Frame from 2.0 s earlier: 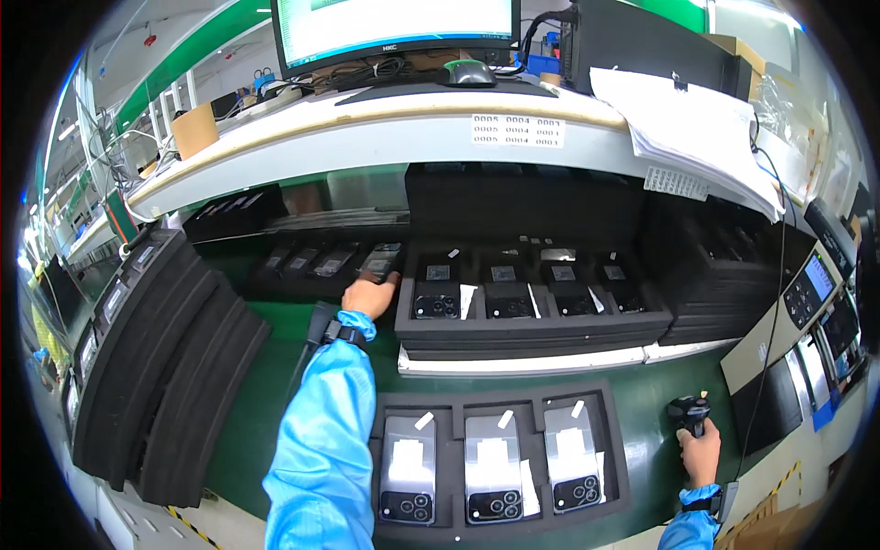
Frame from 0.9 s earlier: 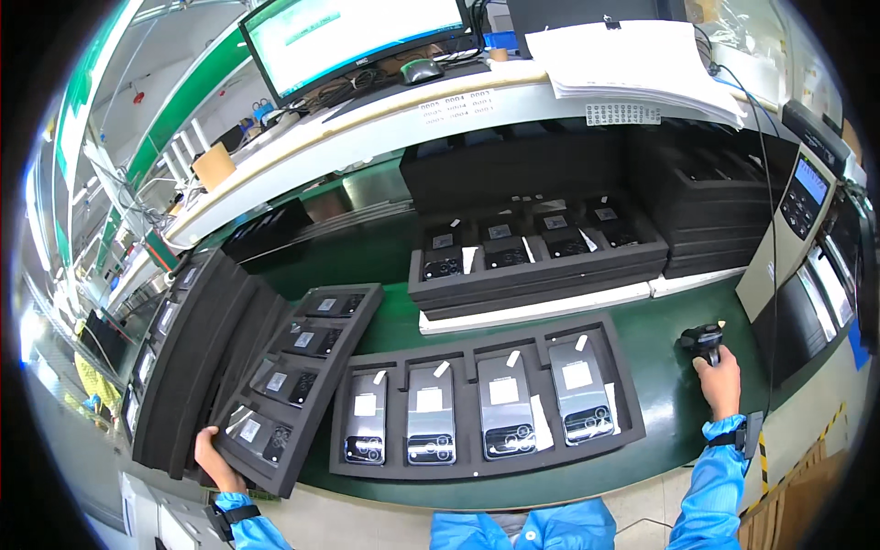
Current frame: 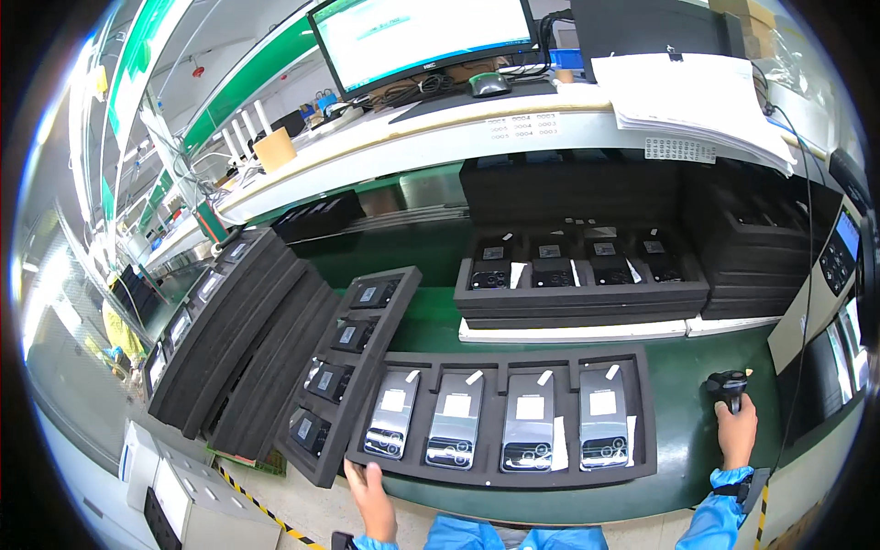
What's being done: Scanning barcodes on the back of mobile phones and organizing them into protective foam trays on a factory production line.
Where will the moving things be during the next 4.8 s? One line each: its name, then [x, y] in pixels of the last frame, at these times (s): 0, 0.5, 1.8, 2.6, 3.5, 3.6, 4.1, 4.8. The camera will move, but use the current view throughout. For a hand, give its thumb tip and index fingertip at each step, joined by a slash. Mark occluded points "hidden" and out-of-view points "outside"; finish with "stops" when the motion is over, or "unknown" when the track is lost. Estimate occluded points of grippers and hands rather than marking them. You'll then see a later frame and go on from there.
black foam tray of phones: [496, 419] [513, 413] [545, 405] stops
handheld barcode scanner: [727, 388] [727, 391] hidden [714, 410] [549, 398] [478, 406] [453, 435] [748, 370]
white barcode label: hidden hidden [712, 382] [563, 421] hidden hidden hidden hidden
dark smartphone in film: [455, 419] [455, 419] [455, 419] [495, 425] [519, 410] stops
dark smartphone in film: [392, 412] [392, 412] [392, 412] [392, 412] [392, 412] [392, 412] [392, 412] [369, 440]
left hand: [372, 466]/[358, 452] [372, 450]/[367, 442] [556, 375]/[543, 328] [551, 354]/[544, 350] [466, 330]/[463, 330] [461, 324]/[461, 327] [500, 335]/[483, 341] [496, 358]/[491, 338]
right hand: [723, 405]/[732, 404] [720, 408]/[731, 402] [697, 413]/[683, 419] [572, 431]/[589, 455] [566, 397]/[592, 336] [477, 410]/[504, 354] [491, 435]/[510, 376] [745, 375]/[761, 353]

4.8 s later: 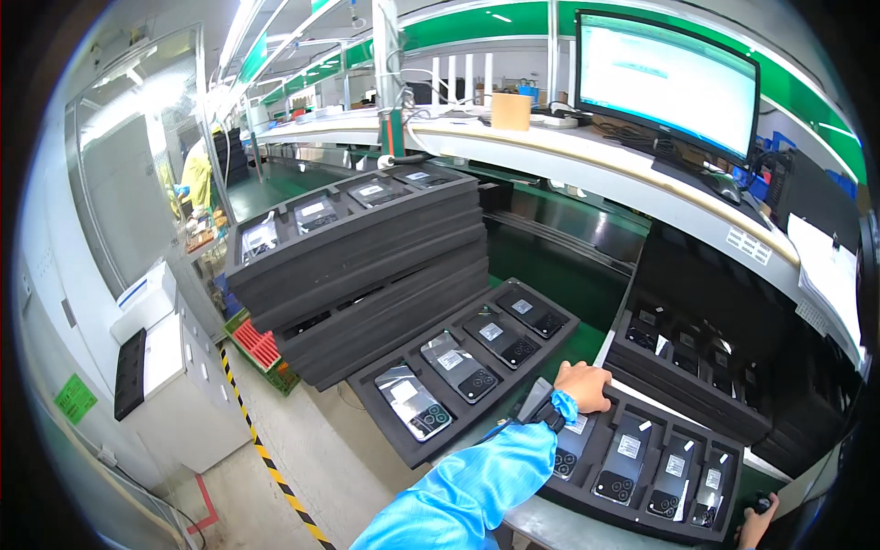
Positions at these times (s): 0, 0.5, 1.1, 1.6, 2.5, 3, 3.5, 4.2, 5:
black foam tray of phones: [616, 455] [616, 455] [616, 455] [616, 455] [616, 455] [616, 455] [616, 455] [616, 455] [644, 465]
white barcode label: hidden hidden hidden hidden hidden hidden [794, 504] [572, 458] [572, 458]
dark smartphone in film: [571, 443] [593, 433] [581, 435] [573, 438] [566, 439] [567, 438] [565, 441] [558, 442] [557, 432]
left hand: [604, 406]/[604, 386] [594, 385]/[604, 375] [592, 384]/[600, 378] [593, 382]/[601, 379] [603, 380]/[605, 376] [607, 380]/[608, 376] [605, 379]/[608, 375] [596, 393]/[599, 378] [537, 461]/[536, 419]
right hand: [748, 512]/[766, 500] [743, 514]/[765, 492] [743, 515]/[765, 492] [744, 514]/[767, 491] [754, 493]/[778, 484] unknown

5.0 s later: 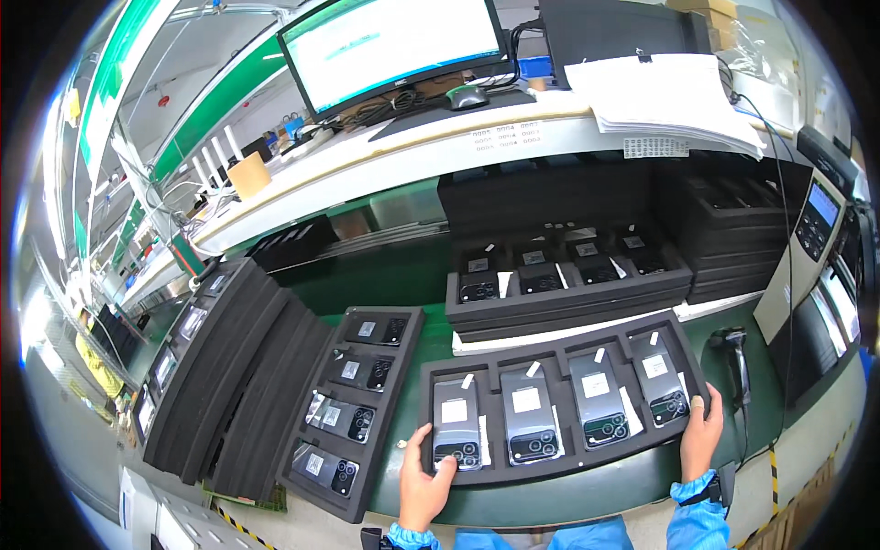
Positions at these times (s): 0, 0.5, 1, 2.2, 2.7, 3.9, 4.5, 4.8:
black foam tray of phones: [564, 401] [564, 396] [573, 291] [571, 251] stops
handheld barcode scanner: [734, 355] [734, 355] [734, 355] [733, 344] [707, 394] [716, 371] [713, 355] [714, 354]
white barcode label: [558, 432] [555, 426] [569, 305] [559, 262] [559, 262] hidden hidden hidden
white barcode label: [484, 440] [471, 434] [494, 313] [499, 272] stops
dark smartphone in film: [528, 414] [524, 408] [539, 290] [536, 256] stops
dark smartphone in film: [455, 423] [444, 414] [464, 298] [475, 267] stops
dark smartphone in film: hidden hidden [650, 392] [650, 392] [650, 392] [639, 410] stops
left hand: [454, 459]/[428, 424] [416, 458]/[412, 429] [441, 342]/[437, 320] [447, 440]/[445, 409] [407, 443]/[421, 412] [640, 383]/[651, 366] [655, 363]/[645, 352] [656, 362]/[645, 349]
right hand: [700, 400]/[704, 385] [719, 378]/[710, 364] [714, 278]/[706, 269] [722, 345]/[741, 323] [700, 397]/[686, 395] [720, 386]/[728, 378] [715, 367]/[721, 363] [717, 365]/[724, 361]

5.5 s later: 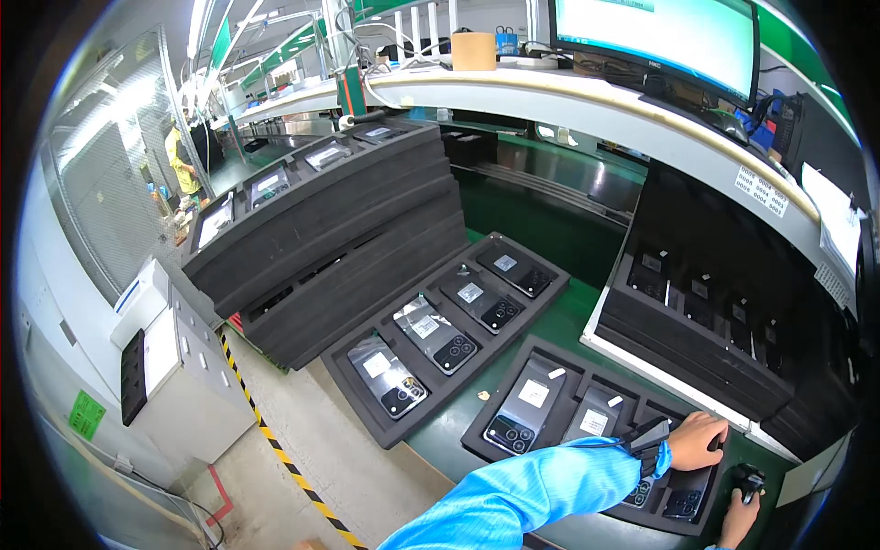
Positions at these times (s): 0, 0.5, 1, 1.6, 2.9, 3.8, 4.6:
white barcode label: hidden hidden hidden [775, 495] hidden [681, 480] hidden
left hand: [715, 455]/[715, 439] [711, 457]/[712, 440] [709, 455]/[711, 436] [692, 440]/[698, 428] [685, 440]/[698, 422] [692, 447]/[700, 431] [679, 474]/[705, 447]
right hand: [739, 491]/[749, 489] [741, 494]/[771, 484] unknown

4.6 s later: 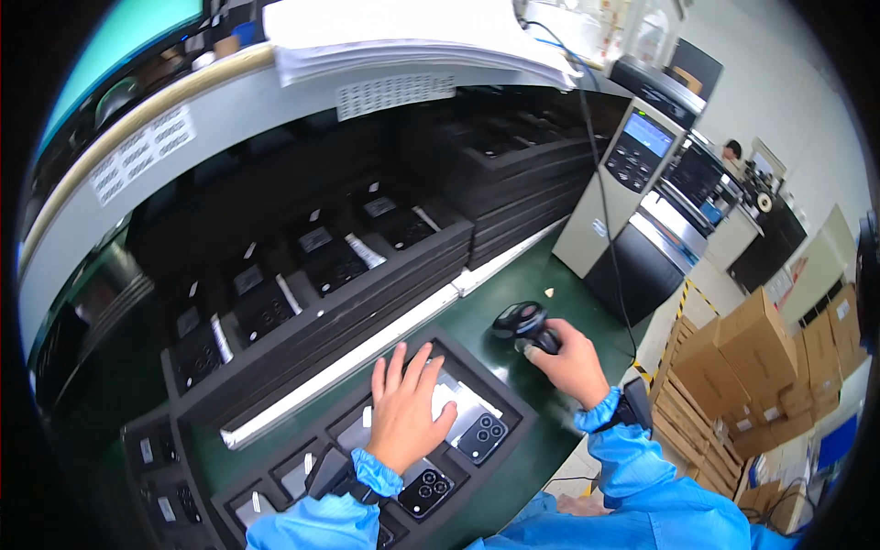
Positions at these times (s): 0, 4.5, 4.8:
left hand: [450, 405]/[439, 361] [407, 348]/[400, 346] [400, 359]/[393, 342]

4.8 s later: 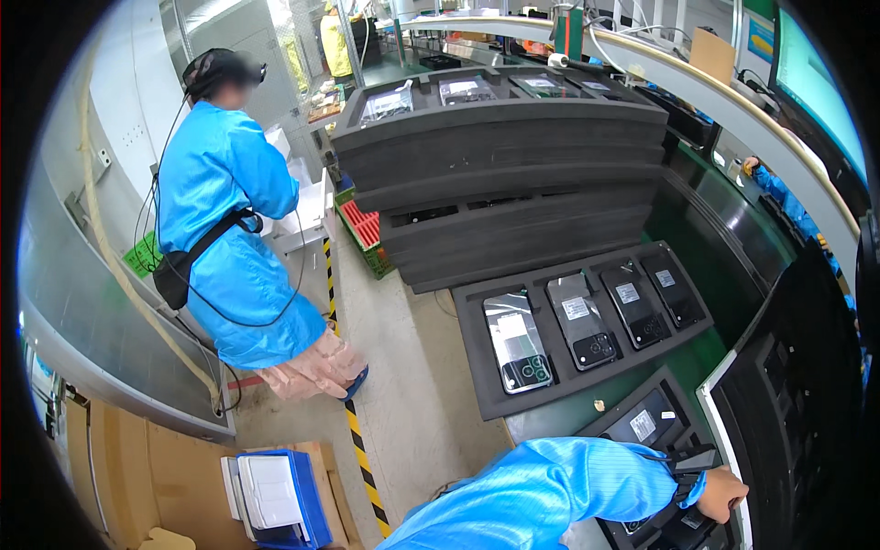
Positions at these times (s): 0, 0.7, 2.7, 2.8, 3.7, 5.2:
handheld barcode scanner: hidden hidden hidden hidden [684, 512] outside
left hand: [716, 516]/[727, 509] [726, 512]/[742, 502] [702, 498]/[714, 486] [693, 476]/[699, 463] [687, 467]/[690, 469] [693, 420]/[689, 423]
right hand: outside [701, 525]/[714, 506] unknown

